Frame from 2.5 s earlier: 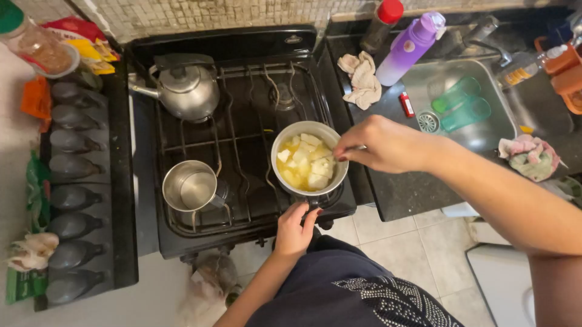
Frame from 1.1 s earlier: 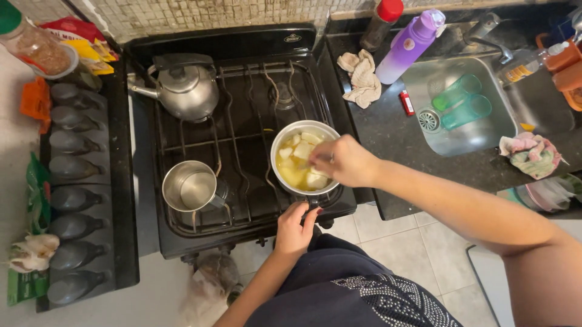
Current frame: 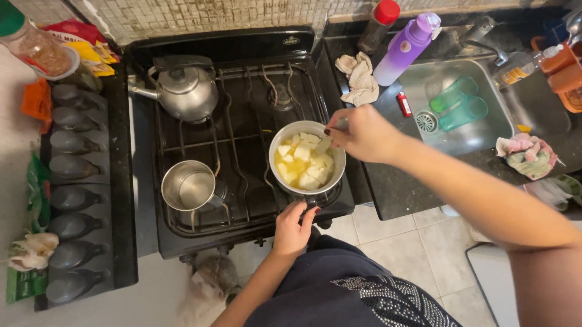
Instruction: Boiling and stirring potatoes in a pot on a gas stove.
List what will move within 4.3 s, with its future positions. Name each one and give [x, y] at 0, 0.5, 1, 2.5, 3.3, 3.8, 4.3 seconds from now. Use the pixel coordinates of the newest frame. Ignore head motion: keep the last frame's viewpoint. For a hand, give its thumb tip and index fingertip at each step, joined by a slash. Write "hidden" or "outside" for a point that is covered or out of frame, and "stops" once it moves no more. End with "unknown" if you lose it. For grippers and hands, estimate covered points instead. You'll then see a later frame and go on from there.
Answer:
metal table knife: [331, 137] [328, 141] [339, 132] [354, 141] [320, 128] [316, 122] [344, 139]
left hand: [316, 209]/[308, 207] [316, 209]/[307, 206] [316, 209]/[309, 207] [322, 205]/[318, 202] [323, 206]/[317, 203] [320, 204]/[315, 201] [320, 203]/[311, 201]
right hand: [332, 134]/[333, 131] [332, 148]/[326, 142] [342, 120]/[346, 120] [363, 138]/[351, 136] [332, 128]/[318, 127] [325, 123]/[316, 123] [359, 135]/[352, 132]

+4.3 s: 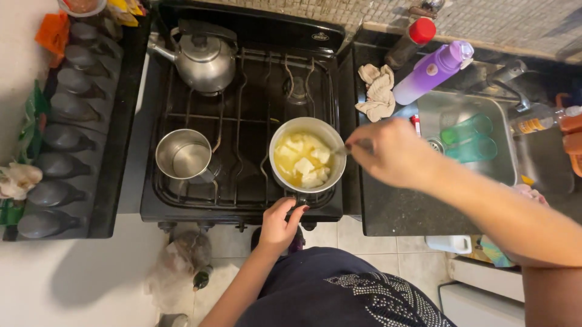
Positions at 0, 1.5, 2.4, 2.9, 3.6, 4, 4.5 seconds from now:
metal table knife: [342, 149] [318, 146] [331, 170] [317, 169] [297, 169] [306, 142] [332, 139]
right hand: [357, 149]/[351, 145] [324, 151]/[319, 144] [342, 174]/[336, 169] [329, 177]/[321, 168] [303, 175]/[298, 172] [310, 135]/[310, 138] [343, 131]/[340, 133]

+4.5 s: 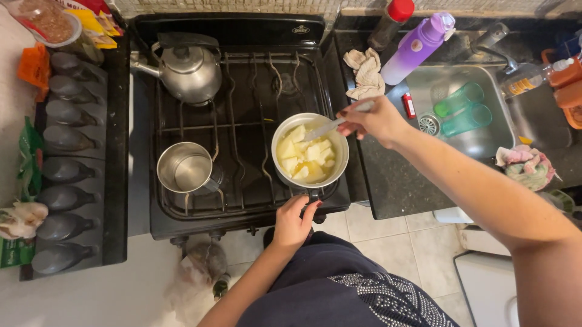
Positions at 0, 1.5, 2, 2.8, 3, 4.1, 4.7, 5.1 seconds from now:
metal table knife: [334, 124] [295, 147] [307, 142] [333, 141] [341, 148] [336, 154] [333, 169] [337, 164]
right hand: [344, 115]/[340, 117] [324, 144]/[321, 142] [322, 137]/[321, 136] [355, 145]/[347, 143] [365, 150]/[357, 145] [379, 173]/[348, 153] [364, 180]/[351, 171] [360, 167]/[350, 161]

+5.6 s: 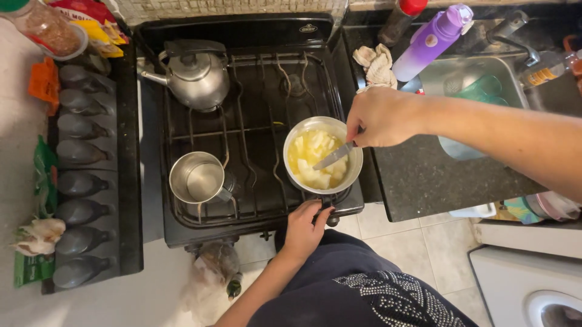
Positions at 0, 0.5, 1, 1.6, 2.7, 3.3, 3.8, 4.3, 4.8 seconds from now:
metal table knife: [340, 153] [324, 169] [340, 160] [352, 150] [330, 150] [319, 138] [324, 145] [330, 152] [335, 160]
left hand: [331, 209]/[322, 207] [329, 207]/[318, 211] [329, 206]/[326, 202] [335, 200]/[330, 198] [328, 202]/[323, 199] [328, 202]/[322, 200] [330, 203]/[320, 202] [335, 202]/[327, 201] [333, 201]/[328, 197]
right hand: [358, 142]/[353, 139] [336, 170]/[333, 169] [370, 156]/[370, 151] [373, 138]/[372, 135] [352, 147]/[347, 143] [345, 128]/[349, 125] [352, 133]/[355, 133] [348, 130]/[351, 126] [372, 147]/[347, 151]

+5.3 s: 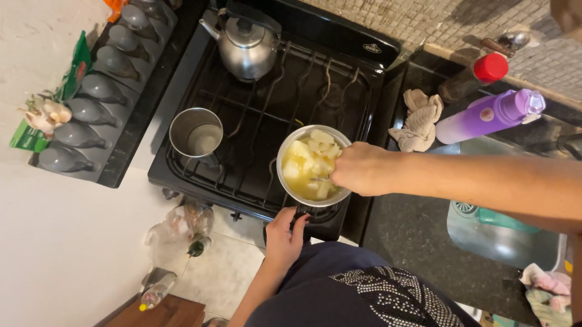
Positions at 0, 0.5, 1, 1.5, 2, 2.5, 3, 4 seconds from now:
metal table knife: [326, 179] [346, 176] [342, 183] [352, 167] [377, 179] [337, 179] [365, 184] [367, 165]
right hand: [359, 180]/[358, 183] [356, 177]/[346, 173] [355, 180]/[346, 181] [373, 164]/[371, 158] [397, 197]/[399, 188] [342, 193]/[342, 185] [377, 204]/[378, 195] [399, 167]/[393, 165]

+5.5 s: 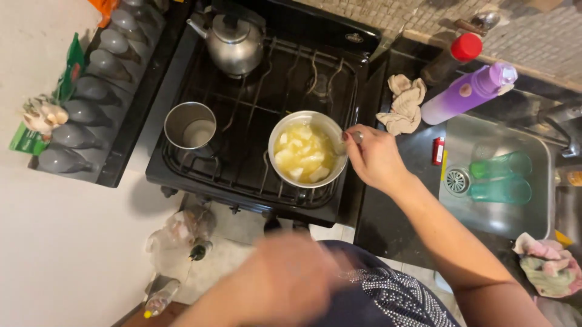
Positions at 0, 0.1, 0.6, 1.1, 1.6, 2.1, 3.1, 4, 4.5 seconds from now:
metal table knife: [346, 142] [354, 146] [321, 151] [307, 137] [320, 142] [329, 154] [331, 146] [333, 166] [334, 160]
left hand: [330, 283]/[318, 279] [301, 222]/[295, 214] [307, 208]/[296, 199] [304, 206]/[296, 201] stops
right hand: [346, 138]/[347, 139] [358, 137]/[359, 137] [332, 156]/[328, 152] [305, 135]/[303, 134] [332, 129]/[326, 131] [333, 157]/[330, 152] [340, 142]/[336, 140] [332, 154]/[331, 166] [332, 155]/[331, 169]

